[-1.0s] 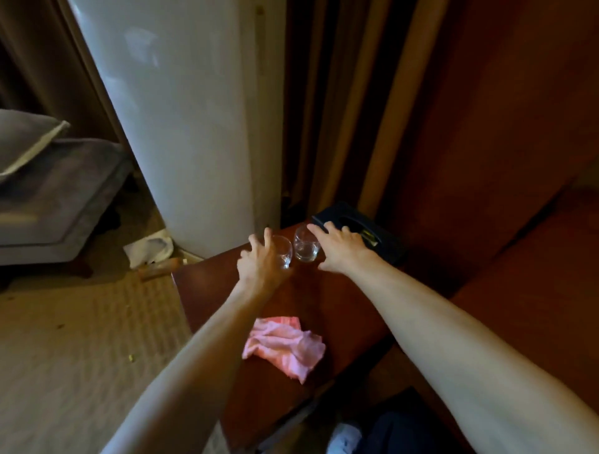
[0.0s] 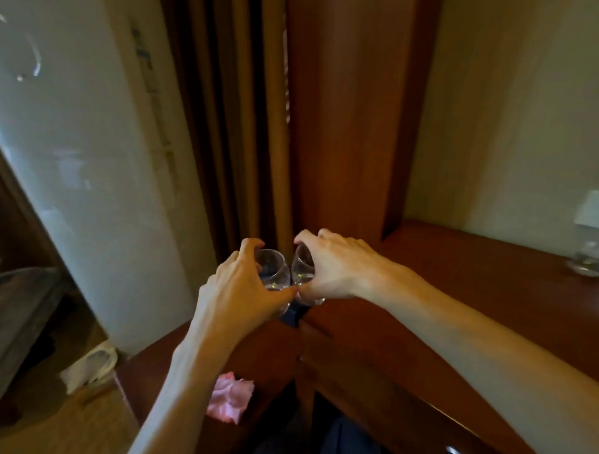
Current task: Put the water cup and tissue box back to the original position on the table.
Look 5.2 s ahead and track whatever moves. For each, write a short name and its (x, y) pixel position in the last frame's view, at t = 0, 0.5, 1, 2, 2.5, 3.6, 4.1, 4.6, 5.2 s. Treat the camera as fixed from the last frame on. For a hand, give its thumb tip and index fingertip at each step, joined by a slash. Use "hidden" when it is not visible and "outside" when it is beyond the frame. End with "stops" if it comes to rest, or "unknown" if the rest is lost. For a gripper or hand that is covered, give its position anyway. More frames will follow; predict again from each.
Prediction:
clear drinking glass: (271, 278) outside outside outside stops
clear drinking glass: (305, 274) outside outside outside stops
dark tissue box: (296, 312) (296, 312) hidden hidden hidden (278, 293) (269, 287) (293, 234) (485, 283)
left hand: (303, 290)/(267, 241) outside/(592, 305) outside outside/(581, 261) (589, 291)/(569, 271) (256, 311)/(268, 283) (257, 303)/(257, 283) (283, 257)/(285, 220) (484, 296)/(493, 263)
right hand: (293, 295)/(295, 236) outside outside outside outside (263, 320)/(272, 294) (268, 305)/(266, 281) (302, 253)/(296, 230) (508, 306)/(499, 277)

